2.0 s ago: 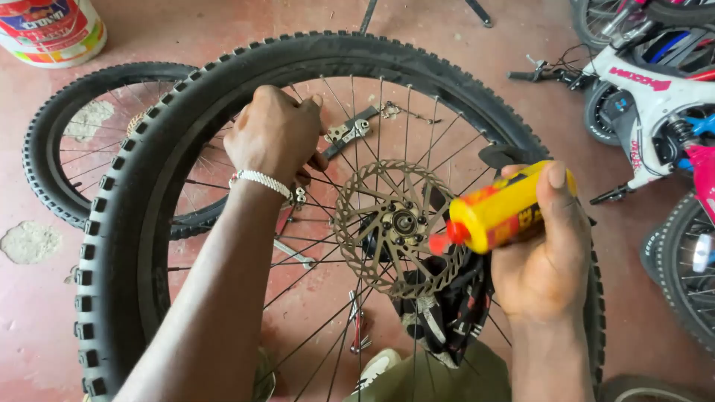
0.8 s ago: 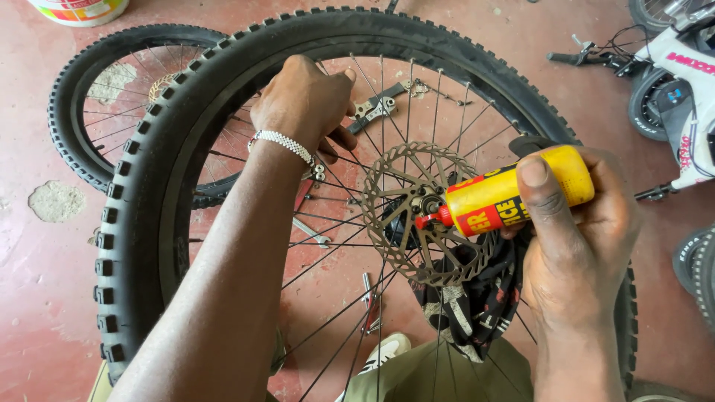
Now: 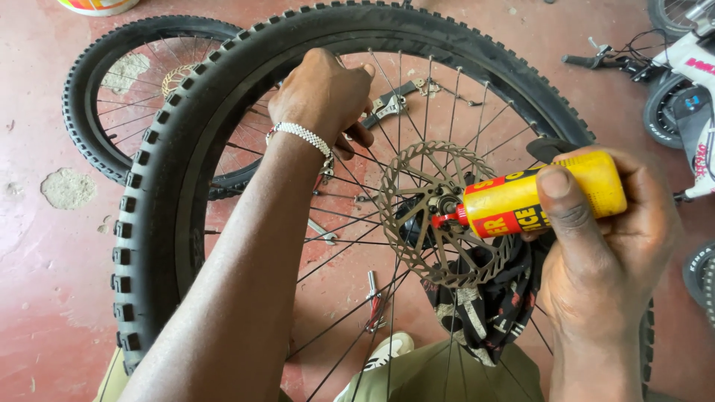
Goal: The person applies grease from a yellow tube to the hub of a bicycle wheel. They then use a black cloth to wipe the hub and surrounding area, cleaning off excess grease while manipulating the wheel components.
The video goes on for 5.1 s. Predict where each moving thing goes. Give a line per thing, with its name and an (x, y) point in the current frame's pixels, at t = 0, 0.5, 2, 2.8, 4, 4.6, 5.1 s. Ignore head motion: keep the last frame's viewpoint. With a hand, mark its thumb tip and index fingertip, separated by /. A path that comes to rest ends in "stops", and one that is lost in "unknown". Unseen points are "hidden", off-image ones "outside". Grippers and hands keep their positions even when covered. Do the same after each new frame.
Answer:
yellow glue bottle with red nozzle: (530, 201) (532, 200) (478, 60) (396, 101) (375, 121) stops
large bicycle wheel with knobby tire and brake disc: (429, 214) (430, 215) (420, 202) (418, 208) stops
left hand: (362, 76)/(368, 123) (367, 74)/(369, 124) (349, 3)/(355, 91) (403, 17)/(393, 69) (387, 60)/(377, 87) (389, 62)/(378, 92) (389, 66)/(375, 96)
right hand: (556, 181)/(576, 165) (559, 185)/(576, 169) (521, 79)/(493, 71) (395, 167)/(424, 90) (434, 212)/(452, 211) (448, 214)/(443, 201) (439, 213)/(449, 211)

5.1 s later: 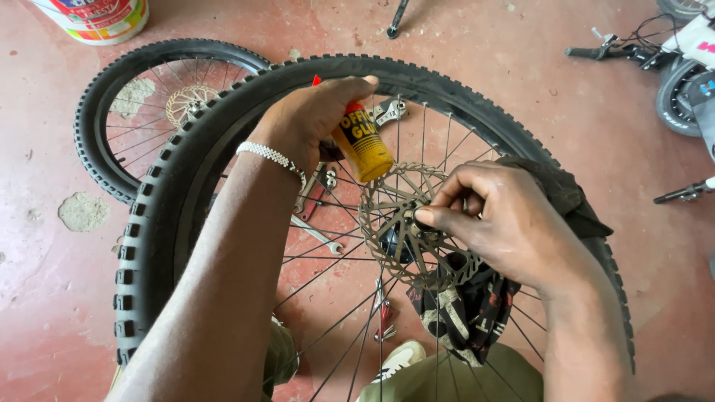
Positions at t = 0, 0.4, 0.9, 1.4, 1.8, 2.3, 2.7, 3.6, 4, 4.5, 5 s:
yellow glue bottle with red nozzle: (361, 138) (358, 139) (346, 141) stops
large bicycle wheel with knobby tire and brake disc: (408, 223) (409, 223) (411, 216) (415, 215) (421, 217) (417, 217) (418, 215) (415, 212) stops
left hand: (370, 81)/(361, 110) (372, 92)/(363, 112) stops
right hand: (427, 223)/(437, 221) (424, 218)/(449, 227) (427, 215)/(439, 208) (450, 206)/(447, 193) (452, 222)/(442, 210) (439, 223)/(448, 218) (452, 220)/(433, 211) (440, 212)/(448, 211) (439, 208)/(450, 207) (452, 210)/(442, 208) (454, 211)/(444, 204)

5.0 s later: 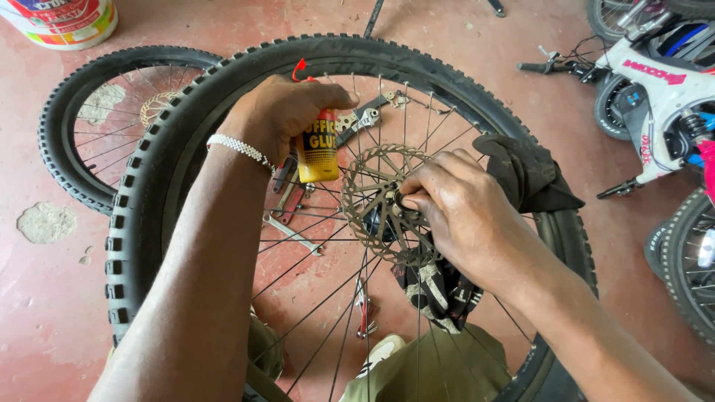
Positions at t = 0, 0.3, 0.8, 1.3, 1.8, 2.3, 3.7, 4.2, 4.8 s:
left hand: (347, 99)/(331, 114) (345, 96)/(337, 104) (355, 101)/(331, 108) (366, 105)/(338, 110) (361, 108)/(334, 111) (362, 106)/(337, 113) (357, 102)/(329, 108) (364, 100)/(338, 108) (362, 97)/(337, 107)
right hand: (423, 201)/(413, 194) (424, 203)/(401, 198) (413, 184)/(435, 186) (391, 186)/(423, 200) (391, 189)/(426, 201) (404, 201)/(402, 195) (416, 192)/(411, 189) (407, 192)/(412, 193) (402, 186)/(413, 184)

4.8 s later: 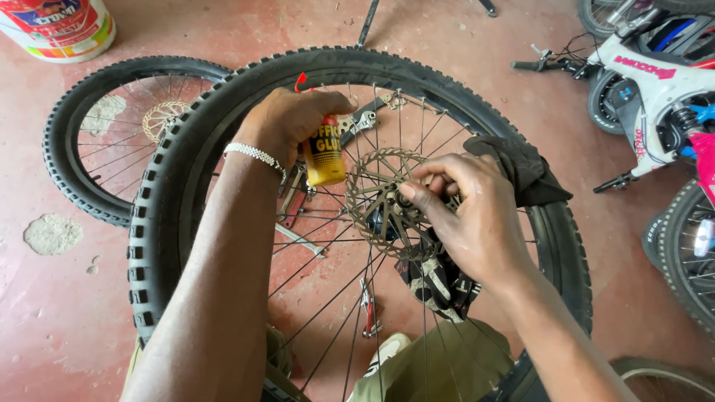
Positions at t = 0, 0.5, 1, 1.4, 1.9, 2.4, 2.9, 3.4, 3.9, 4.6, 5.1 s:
yellow glue bottle with red nozzle: (324, 146) (336, 125) (456, 127) (487, 182) (452, 191) (447, 191) (445, 193) (445, 194) (488, 162) (420, 137) (407, 135)
left hand: (359, 104)/(336, 114) (340, 61)/(344, 93) (270, 26)/(335, 115) (310, 54)/(336, 126) (317, 65)/(335, 124) (321, 70)/(337, 122) (321, 71)/(336, 128) (323, 73)/(339, 123) (329, 80)/(344, 111) (374, 111)/(345, 131) (373, 102)/(340, 137)
right hand: (402, 188)/(413, 186) (370, 156)/(378, 129) (492, 165)/(487, 126) (544, 174)/(515, 165) (499, 183)/(479, 171) (490, 187)/(479, 173) (488, 186)/(480, 174) (494, 187)/(489, 171) (552, 178)/(513, 154) (466, 162)/(437, 156) (458, 160)/(425, 154)

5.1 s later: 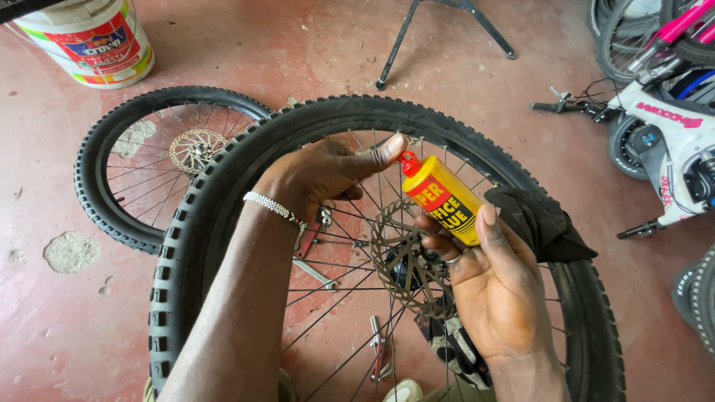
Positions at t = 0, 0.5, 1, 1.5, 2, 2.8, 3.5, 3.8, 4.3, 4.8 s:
yellow glue bottle with red nozzle: (445, 201) (440, 201) (422, 198) (386, 182) (356, 179) (376, 182) (300, 336) stops
left hand: (401, 148)/(364, 178) (398, 154)/(368, 186) (358, 107)/(359, 162) (365, 133)/(360, 151) (363, 115)/(354, 134) (397, 165)/(350, 167) (368, 140)/(344, 166) (354, 137)/(344, 153) (357, 137)/(346, 158) (348, 134)/(338, 152)
right hand: (486, 214)/(451, 203) (480, 215)/(445, 202) (427, 215)/(443, 181) (389, 195)/(406, 157) (464, 193)/(465, 182) (457, 214)/(458, 217) (450, 232)/(448, 220) (446, 257)/(441, 244) (429, 246)/(431, 237) (449, 255)/(428, 244)

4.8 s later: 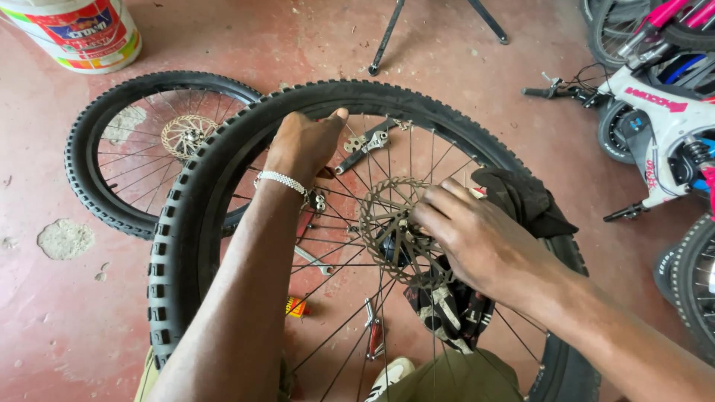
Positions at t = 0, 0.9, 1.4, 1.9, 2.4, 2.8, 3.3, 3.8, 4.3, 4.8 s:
large bicycle wheel with knobby tire and brake disc: (404, 231) (408, 235) (401, 236) (398, 232) (392, 230) stops
black patterned cloth: (518, 204) (518, 204) (518, 204) (518, 204) (518, 204) (518, 204) (518, 204) (518, 204) (472, 244) (472, 250)
left hand: (341, 115)/(331, 134) (338, 112)/(317, 146) (335, 123)/(316, 166) (332, 125)/(314, 165) (331, 126)/(311, 163) (332, 129)/(312, 163) (331, 133)/(310, 162) (330, 131)/(311, 162) (323, 134)/(315, 150) (325, 135)/(318, 151)
right hand: (441, 232)/(420, 221) (436, 240)/(434, 229) (428, 240)/(427, 233) (424, 237)/(421, 229) (408, 232)/(412, 224) (406, 234)/(426, 225) (401, 234)/(424, 235) (418, 229)/(433, 233) (475, 228)/(492, 228) (482, 222)/(477, 195)

